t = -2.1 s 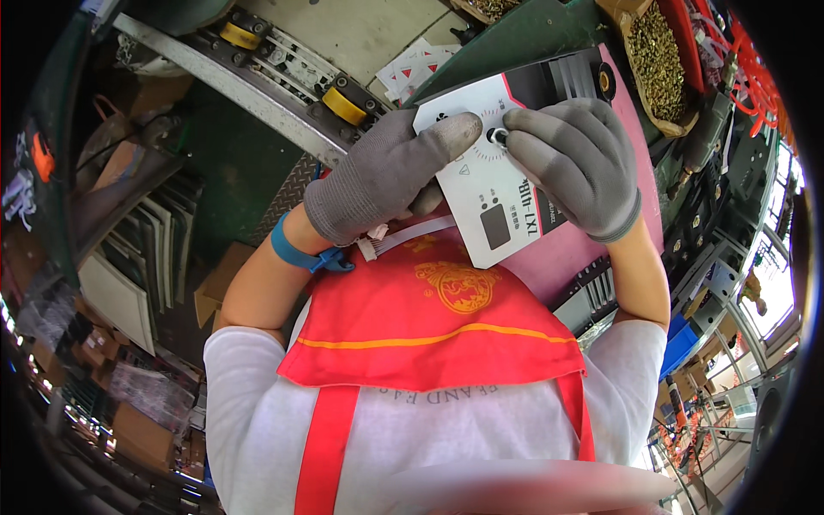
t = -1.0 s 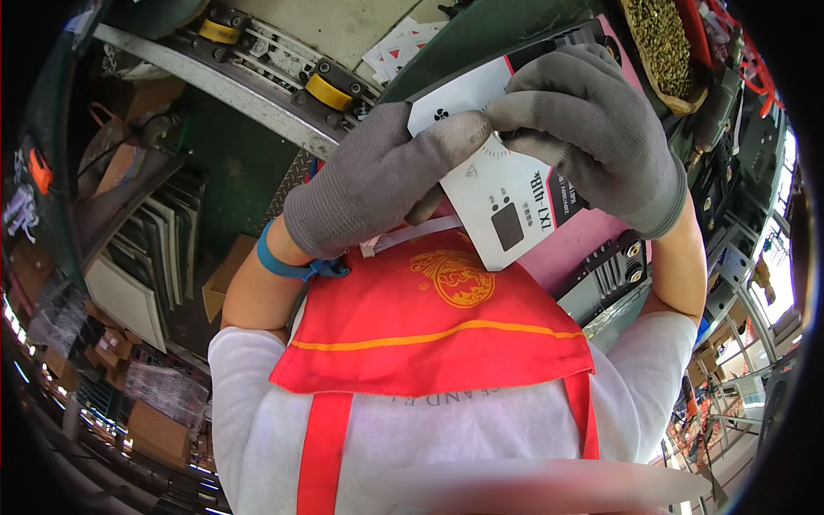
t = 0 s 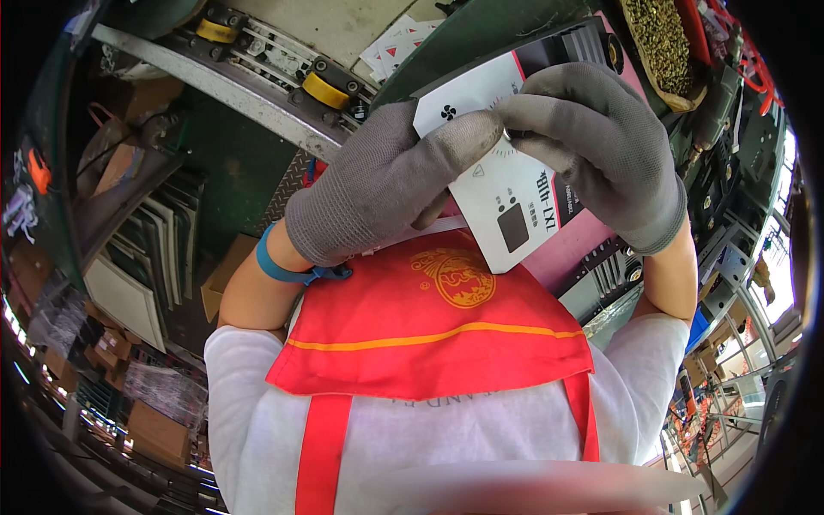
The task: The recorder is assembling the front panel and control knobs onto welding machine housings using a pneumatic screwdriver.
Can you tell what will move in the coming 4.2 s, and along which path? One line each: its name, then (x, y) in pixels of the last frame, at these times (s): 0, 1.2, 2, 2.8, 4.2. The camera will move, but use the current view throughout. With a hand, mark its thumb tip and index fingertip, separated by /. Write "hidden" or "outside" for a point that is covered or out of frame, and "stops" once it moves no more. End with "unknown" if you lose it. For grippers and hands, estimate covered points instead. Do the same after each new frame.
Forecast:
white and black welder front panel: (523, 160) (536, 138) (548, 140) (547, 155) (527, 87)
gray pneumatic screwdriver: (716, 108) (723, 91) (774, 322) (715, 324) hidden
small metal nut: hidden (506, 122) (526, 119) hidden (484, 48)
left hand: (485, 170)/(481, 134) (495, 109)/(493, 138) (509, 106)/(495, 166) (513, 111)/(499, 152) outside
right hand: (530, 145)/(514, 106) (699, 73)/(746, 93) unknown

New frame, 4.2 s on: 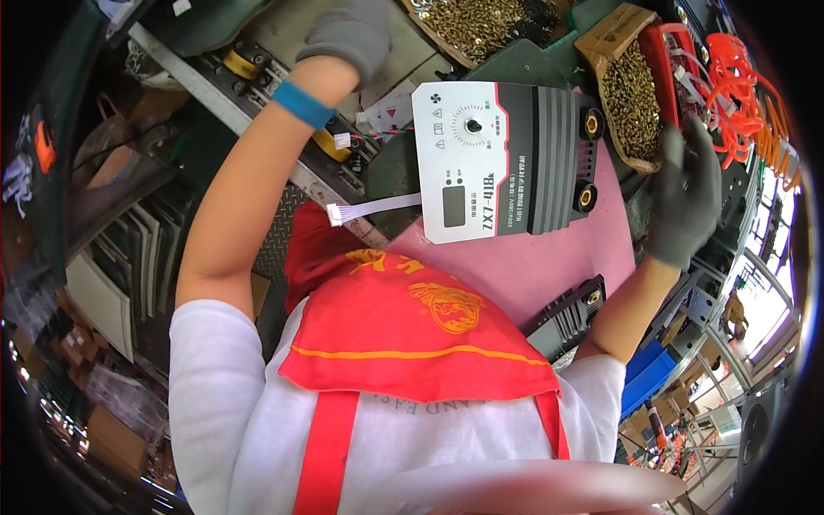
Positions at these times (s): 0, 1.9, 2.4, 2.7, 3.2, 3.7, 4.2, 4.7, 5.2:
white and black welder front panel: (564, 322) (563, 322) (648, 246) (553, 221) (534, 214) (539, 224) (539, 221) (535, 220) (532, 222)
potentiometer with black shaft: hidden (496, 215) (520, 194) (521, 197) (522, 203) (529, 208) (533, 210) (524, 196) (525, 198)
left hand: (381, 37)/(372, 13) (478, 226)/(503, 185) (508, 195)/(515, 187) (499, 201)/(491, 215) (504, 212)/(508, 205) (525, 212)/(524, 210) (524, 211)/(522, 209) (524, 177)/(512, 201) (517, 177)/(500, 202)
right hand: (670, 131)/(688, 116) (545, 335)/(533, 321) (647, 307)/(672, 287) (519, 272)/(525, 273) (503, 311)/(508, 279) outside outside (545, 207)/(543, 186) (547, 211)/(553, 174)

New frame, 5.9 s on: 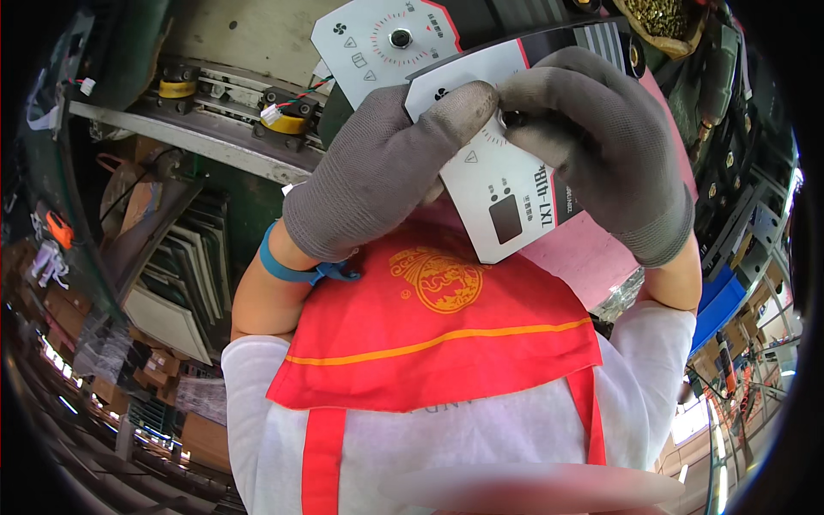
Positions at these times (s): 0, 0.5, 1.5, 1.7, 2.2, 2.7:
white and black welder front panel: (530, 148) (525, 150) (560, 143) (567, 145) (557, 154) (557, 153)
gray pneumatic screwdriver: (718, 77) (718, 77) (717, 54) (777, 163) (729, 257) (744, 388)
potentiometer with black shaft: (511, 118) (516, 119) (523, 120) (538, 117) (533, 112) (527, 107)
small metal nut: (510, 117) (503, 119) (521, 120) (535, 116) (530, 112) (523, 107)
left hand: (487, 99)/(484, 122) (485, 103)/(485, 121) (485, 139)/(494, 117) (522, 124)/(501, 138) (527, 91)/(513, 117) (459, 102)/(443, 109)
right hand: (527, 132)/(515, 96) (526, 135)/(528, 103) (704, 62)/(748, 68) unknown

